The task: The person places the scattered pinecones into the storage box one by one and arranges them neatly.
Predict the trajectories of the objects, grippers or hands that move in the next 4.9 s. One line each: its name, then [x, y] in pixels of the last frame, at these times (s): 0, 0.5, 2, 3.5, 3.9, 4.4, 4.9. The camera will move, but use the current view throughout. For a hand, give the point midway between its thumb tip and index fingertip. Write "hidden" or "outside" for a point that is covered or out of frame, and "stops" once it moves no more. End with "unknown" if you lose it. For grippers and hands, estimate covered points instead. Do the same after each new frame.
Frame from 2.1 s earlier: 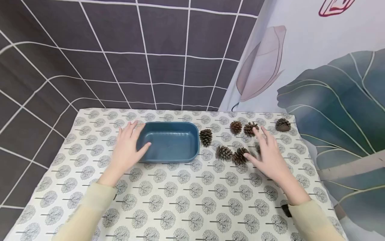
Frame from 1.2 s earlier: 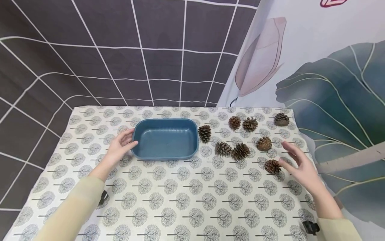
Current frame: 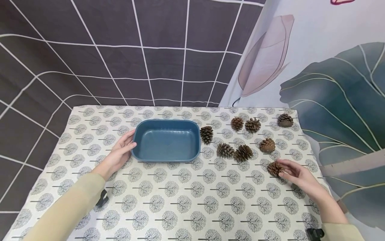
small reddish-brown pinecone: [276, 169] [275, 169] [217, 141] [153, 149] [147, 149] [145, 151] [144, 151]
right hand: [282, 167] [281, 167] [222, 140] [152, 149] [146, 150] [144, 151] [146, 148]

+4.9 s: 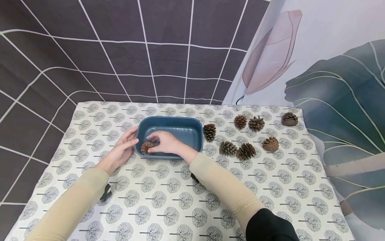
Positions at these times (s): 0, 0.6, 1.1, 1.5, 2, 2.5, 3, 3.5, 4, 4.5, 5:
dark brown pinecone: [209, 132] [209, 132] [209, 132] [209, 132] [209, 132] [210, 131] [210, 131] [211, 128] [214, 120] [198, 126] [179, 136]
right hand: [149, 145] [166, 133] [193, 123] [212, 123] [218, 130] [217, 132] [215, 132] [217, 129] [221, 121] [204, 128] [184, 137]

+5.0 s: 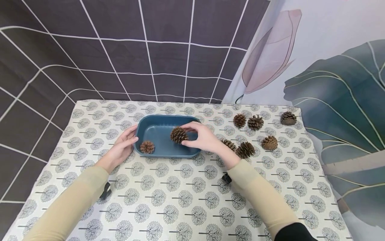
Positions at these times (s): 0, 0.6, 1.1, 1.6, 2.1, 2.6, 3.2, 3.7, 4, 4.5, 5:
dark brown pinecone: [179, 135] [167, 144] [165, 147] [160, 146] stops
right hand: [184, 136] [170, 144] [165, 146] [158, 146] [157, 146] [165, 141] [197, 135] [223, 136] [230, 140] [231, 146] [232, 145]

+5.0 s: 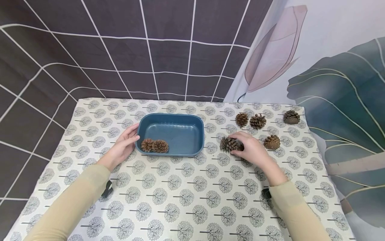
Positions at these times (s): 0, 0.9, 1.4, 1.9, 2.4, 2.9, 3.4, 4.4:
grey-brown pinecone: [229, 144] [225, 140] [215, 135] [201, 136] [184, 140] [179, 144] [174, 145] [175, 147]
right hand: [233, 144] [230, 138] [218, 133] [201, 133] [183, 138] [177, 144] [171, 147] [183, 141]

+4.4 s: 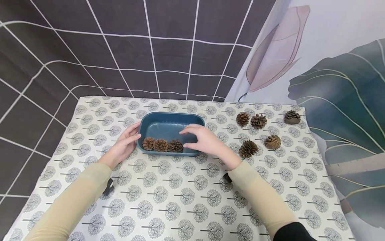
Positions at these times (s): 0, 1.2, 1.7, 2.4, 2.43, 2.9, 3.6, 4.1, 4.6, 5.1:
large brown pinecone: [248, 149] [248, 149] [248, 149] [248, 151] [248, 151] [247, 148] [249, 146] [243, 142] [226, 136] [205, 133]
right hand: [184, 140] [232, 144] [242, 149] [247, 151] [247, 151] [247, 148] [248, 145] [242, 142] [227, 134] [206, 130]

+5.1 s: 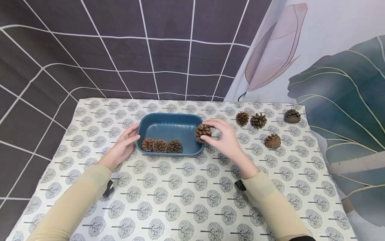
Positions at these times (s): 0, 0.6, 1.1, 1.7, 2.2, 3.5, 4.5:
large brown pinecone: [203, 133] [194, 138] [192, 143] [189, 145] stops
right hand: [205, 130] [194, 136] [190, 143] [189, 146] [189, 144] [237, 117] [249, 118]

